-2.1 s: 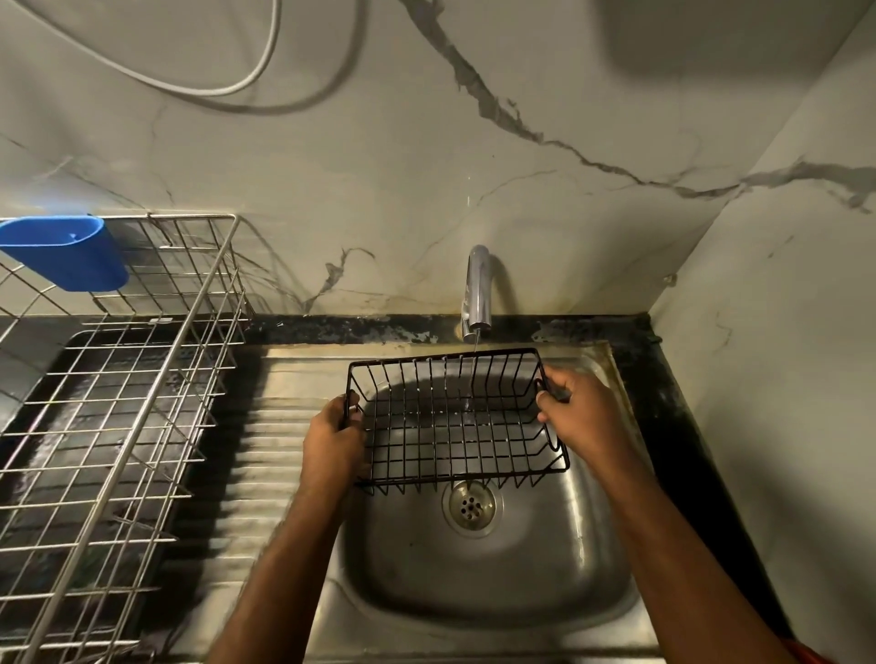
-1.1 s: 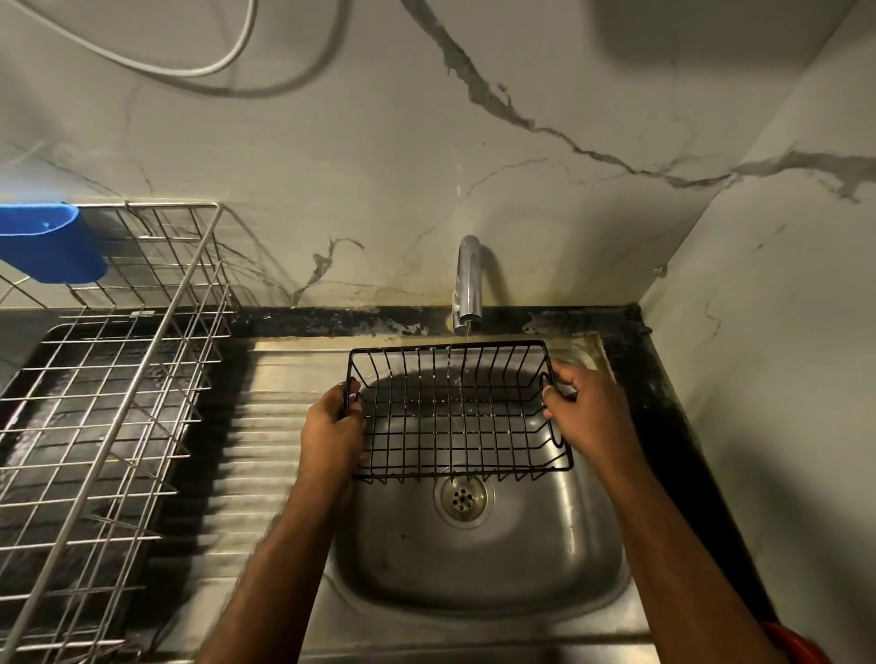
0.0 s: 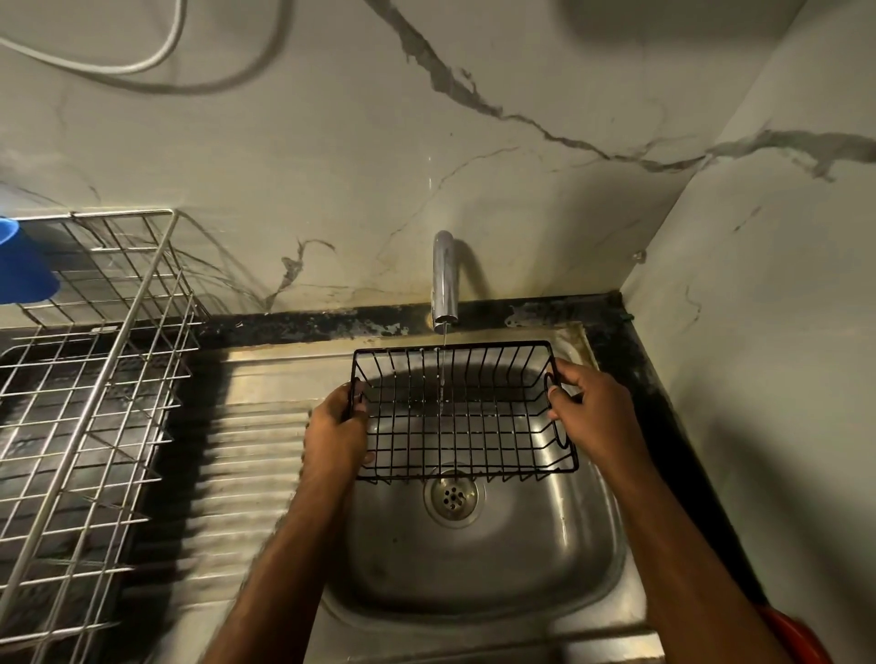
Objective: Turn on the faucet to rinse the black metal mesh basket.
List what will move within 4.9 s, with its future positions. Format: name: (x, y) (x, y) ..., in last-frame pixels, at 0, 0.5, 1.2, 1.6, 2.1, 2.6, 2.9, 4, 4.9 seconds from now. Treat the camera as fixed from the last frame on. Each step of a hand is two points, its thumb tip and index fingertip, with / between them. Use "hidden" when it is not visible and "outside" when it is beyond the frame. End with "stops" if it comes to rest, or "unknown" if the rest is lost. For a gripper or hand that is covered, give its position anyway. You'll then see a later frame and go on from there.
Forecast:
right hand: (555, 383)/(557, 354) (549, 386)/(552, 355) (545, 387)/(547, 356) (562, 396)/(566, 366) (572, 394)/(577, 364) (562, 389)/(569, 358) stops

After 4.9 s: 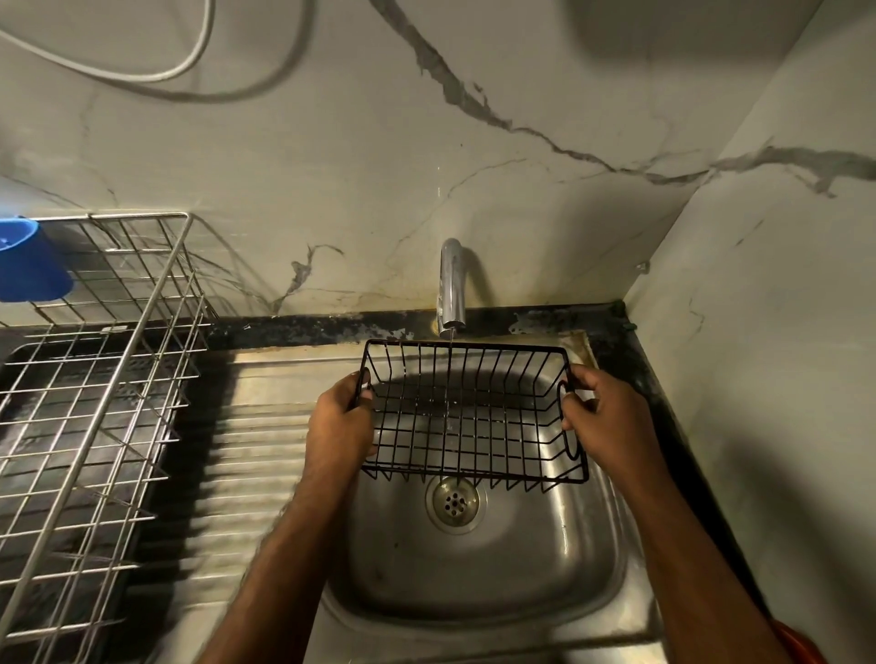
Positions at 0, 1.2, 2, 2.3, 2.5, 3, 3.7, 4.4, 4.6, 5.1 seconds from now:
black wire mesh basket: (471, 415) (492, 419) (486, 417) (485, 414) (484, 415) (491, 414) (504, 422) (502, 418) (501, 417) (522, 427)
left hand: (363, 390)/(370, 376) (383, 392)/(395, 384) (375, 388)/(388, 375) (376, 388)/(386, 377) (377, 389)/(389, 380) (382, 383)/(390, 374) (394, 388)/(400, 373) (394, 381)/(406, 366) (392, 381)/(403, 367) (408, 382)/(411, 366)
right hand: (569, 395)/(575, 361) (590, 399)/(597, 362) (583, 394)/(592, 357) (584, 392)/(590, 357) (582, 393)/(591, 357) (590, 394)/(597, 359) (611, 384)/(616, 360) (610, 380)/(615, 357) (608, 379)/(613, 356) (632, 382)/(633, 357)

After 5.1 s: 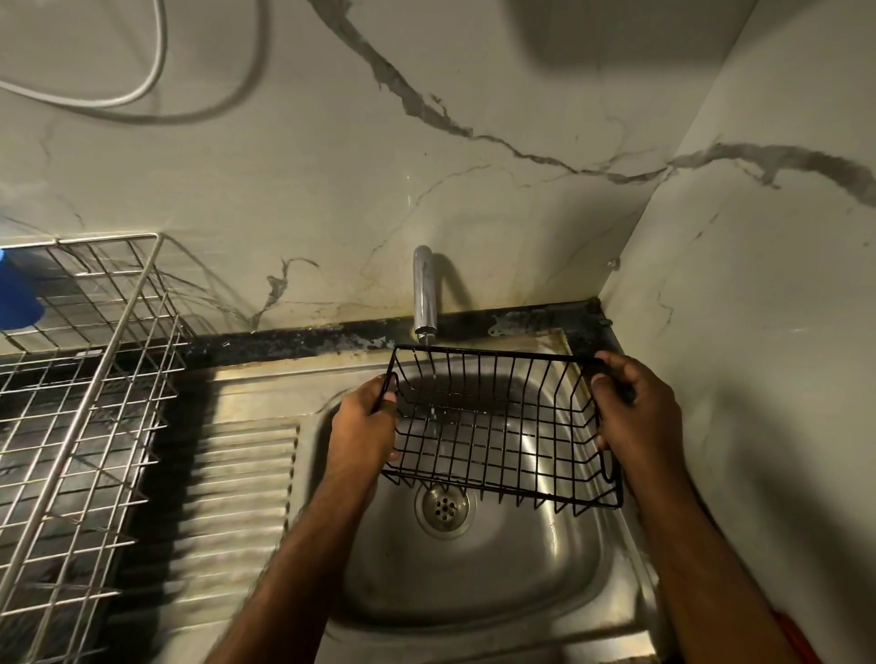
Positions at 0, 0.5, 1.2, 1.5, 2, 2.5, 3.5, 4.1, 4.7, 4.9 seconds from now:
black wire mesh basket: (500, 427) (494, 426) (514, 433) (511, 435) (510, 434) (499, 440) (460, 461) (445, 473) (422, 485) (424, 488)
left hand: (386, 390)/(389, 373) (382, 387)/(387, 372) (402, 393)/(409, 375) (397, 397)/(402, 378) (398, 392)/(401, 375) (396, 381)/(406, 373) (343, 362)/(357, 384) (356, 410)/(369, 405) (335, 417)/(357, 422) (339, 422)/(360, 426)
right hand: (603, 377)/(603, 351) (597, 375)/(598, 349) (620, 383)/(620, 360) (615, 384)/(615, 360) (612, 385)/(615, 359) (491, 367)/(503, 380) (469, 360)/(461, 355) (458, 365)/(451, 354) (444, 374)/(443, 340) (449, 378)/(452, 337)

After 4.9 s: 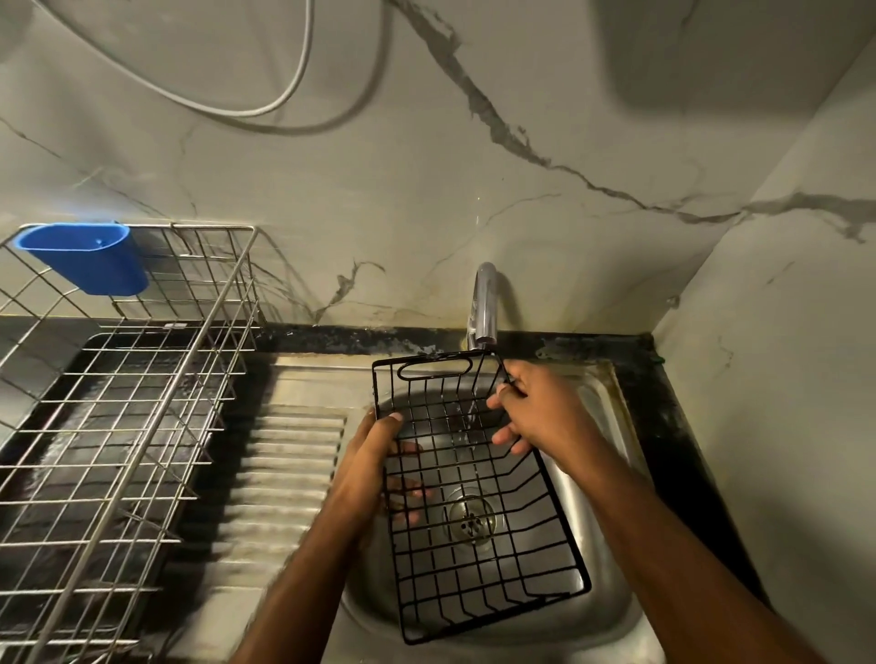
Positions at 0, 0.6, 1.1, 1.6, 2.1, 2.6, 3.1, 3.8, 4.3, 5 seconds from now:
black wire mesh basket: (467, 491) (461, 487) (458, 490) (489, 488) (488, 481) (501, 475) (521, 485) (516, 484) (530, 486) (483, 473)
left hand: (398, 414)/(411, 424) (390, 410)/(402, 414) (392, 410)/(403, 415) (420, 406)/(435, 414) (430, 392)/(446, 406) (443, 385)/(453, 397) (462, 393)/(467, 401) (464, 386)/(470, 395) (479, 390)/(487, 402) (427, 385)/(437, 396)
right hand: (502, 389)/(507, 352) (494, 385)/(498, 348) (498, 391)/(500, 356) (533, 384)/(532, 367) (543, 382)/(547, 362) (559, 383)/(561, 362) (584, 395)/(586, 373) (588, 397)/(587, 376) (603, 403)/(601, 383) (548, 385)/(546, 368)

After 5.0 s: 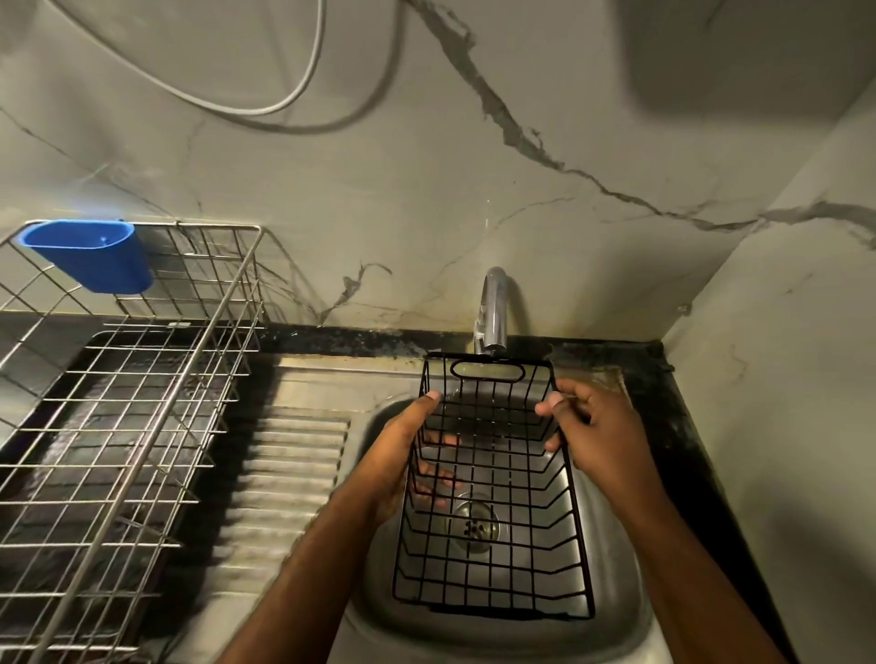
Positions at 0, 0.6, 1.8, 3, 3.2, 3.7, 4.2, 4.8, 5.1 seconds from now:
black wire mesh basket: (490, 483) (481, 482) (486, 484) (479, 435) (503, 440) (492, 431) (499, 432) (499, 442) (516, 439)
left hand: (435, 393)/(444, 404) (423, 392)/(430, 401) (441, 418)/(432, 396) (509, 507)/(467, 416) (508, 489)/(478, 426) (464, 426)/(464, 405) (464, 422)/(474, 404) (447, 400)/(456, 389) (468, 412)/(470, 389)
right hand: (557, 395)/(556, 377) (545, 389)/(544, 372) (551, 401)/(546, 381) (553, 407)/(526, 399) (566, 402)/(542, 397) (539, 385)/(521, 380) (549, 380)/(529, 376) (542, 379)/(520, 389) (553, 376)/(531, 392)

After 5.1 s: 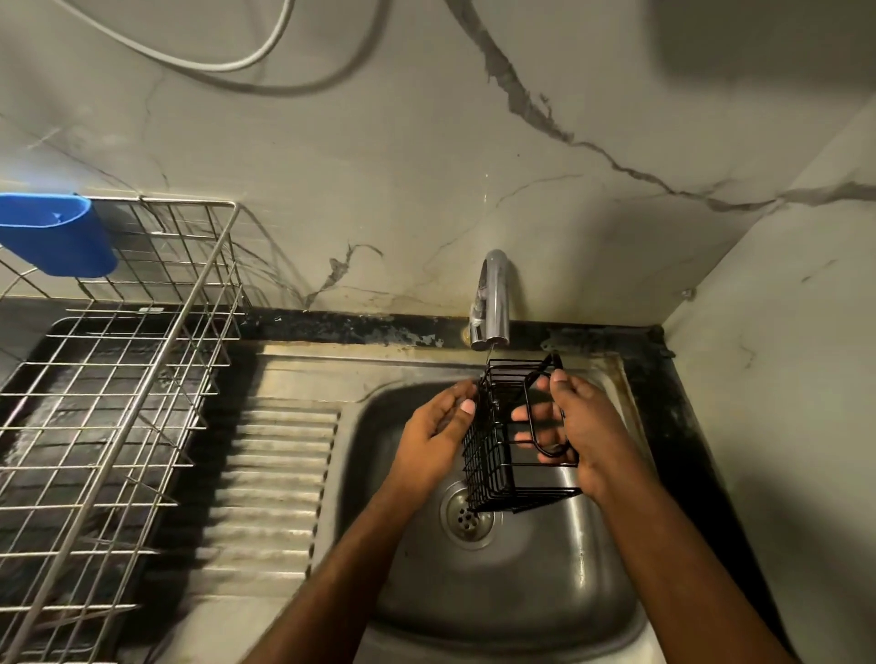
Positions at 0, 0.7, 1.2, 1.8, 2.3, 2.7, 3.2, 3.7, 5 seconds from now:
black wire mesh basket: (517, 435) (520, 432) (521, 428) (518, 425) (516, 422) (519, 423) (521, 425) (515, 424) (513, 417)
left hand: (467, 407)/(468, 381) (465, 405)/(471, 381) (473, 397)/(469, 368) (482, 407)/(460, 372) (491, 465)/(454, 387) (503, 466)/(457, 383) (499, 470)/(457, 383) (497, 475)/(454, 381) (486, 453)/(445, 376)
right hand: (558, 370)/(534, 386) (556, 363)/(535, 379) (557, 358)/(536, 370) (556, 354)/(532, 365) (555, 350)/(531, 361) (562, 351)/(537, 360) (564, 352)/(539, 362) (560, 350)/(535, 363) (559, 342)/(534, 352)

